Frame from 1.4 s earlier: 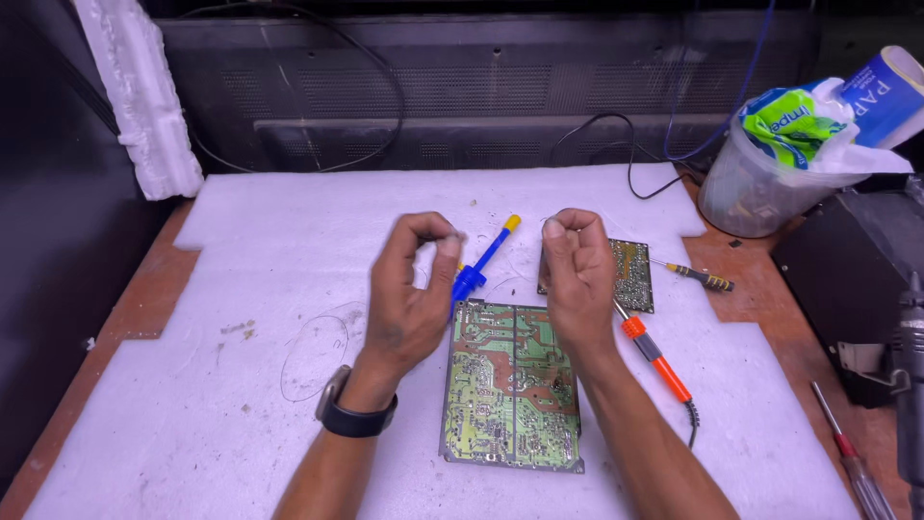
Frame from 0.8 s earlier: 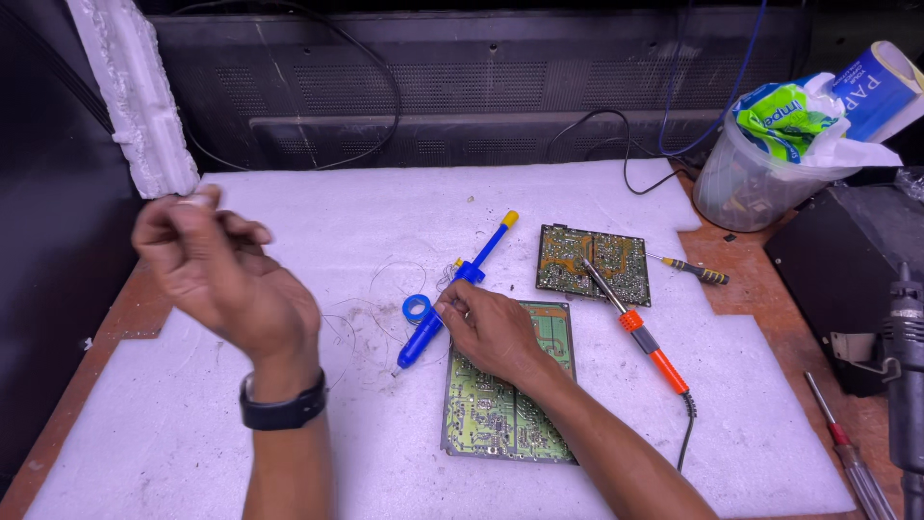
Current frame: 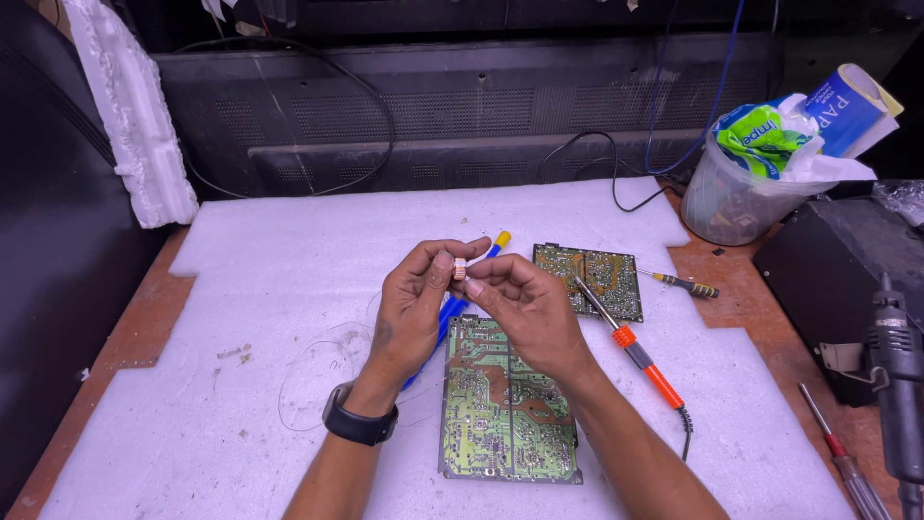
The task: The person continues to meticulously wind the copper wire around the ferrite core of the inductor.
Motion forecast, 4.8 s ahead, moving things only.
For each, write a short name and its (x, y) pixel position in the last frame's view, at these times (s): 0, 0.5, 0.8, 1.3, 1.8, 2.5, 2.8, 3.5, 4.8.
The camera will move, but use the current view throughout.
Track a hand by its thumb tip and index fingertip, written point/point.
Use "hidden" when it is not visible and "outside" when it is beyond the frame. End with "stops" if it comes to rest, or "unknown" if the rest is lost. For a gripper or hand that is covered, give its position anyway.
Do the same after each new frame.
small ferrite core inductor: (459, 269) (456, 281) (456, 285) (453, 286) (462, 279) (459, 284) hidden hidden (472, 448)
thin copper wire: hidden (514, 284) (489, 275) (494, 277) (493, 277) (492, 275) (496, 272) (485, 326) hidden
left hand: (450, 247)/(478, 243) (476, 283)/(475, 273) (478, 284)/(475, 276) (473, 277)/(475, 271) (476, 277)/(481, 273) (473, 284)/(475, 278) (482, 282)/(487, 277) (462, 328)/(466, 322) (489, 464)/(488, 439)
right hand: (467, 288)/(469, 273) (488, 279)/(482, 267) (490, 276)/(487, 274) (497, 287)/(486, 292) (491, 282)/(480, 290) (499, 272)/(488, 277) (503, 268)/(487, 271) (484, 335)/(484, 344) (348, 259)/(340, 242)

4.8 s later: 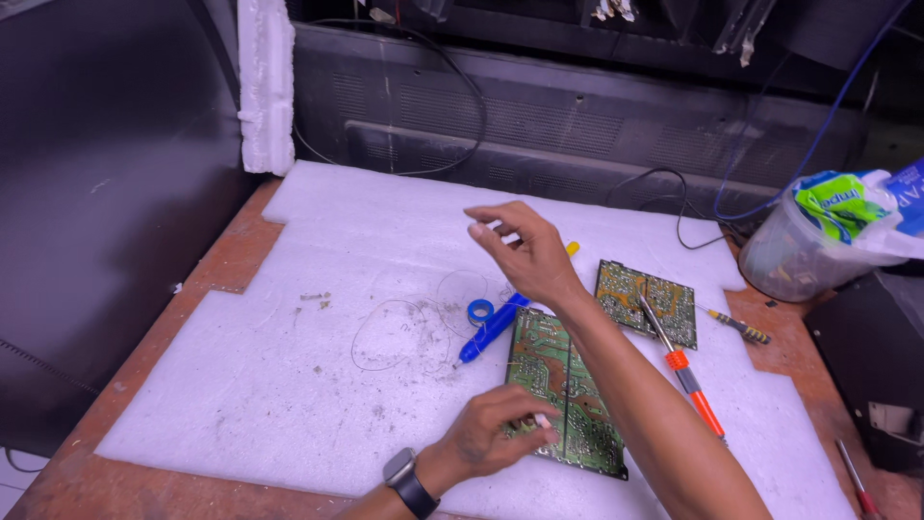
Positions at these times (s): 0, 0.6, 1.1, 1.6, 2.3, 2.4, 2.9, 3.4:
small ferrite core inductor: (541, 420) (572, 375) (587, 381) stops
left hand: (556, 437)/(558, 415) (574, 382)/(567, 372) (577, 383)/(588, 369) (583, 388)/(595, 367) (584, 400)/(589, 371) stops
right hand: (473, 228)/(465, 212) (580, 398)/(585, 367) (598, 395)/(603, 376) (598, 394)/(601, 383) (594, 394)/(599, 375) (593, 396)/(597, 375) (604, 397)/(598, 385) (605, 396)/(605, 378)

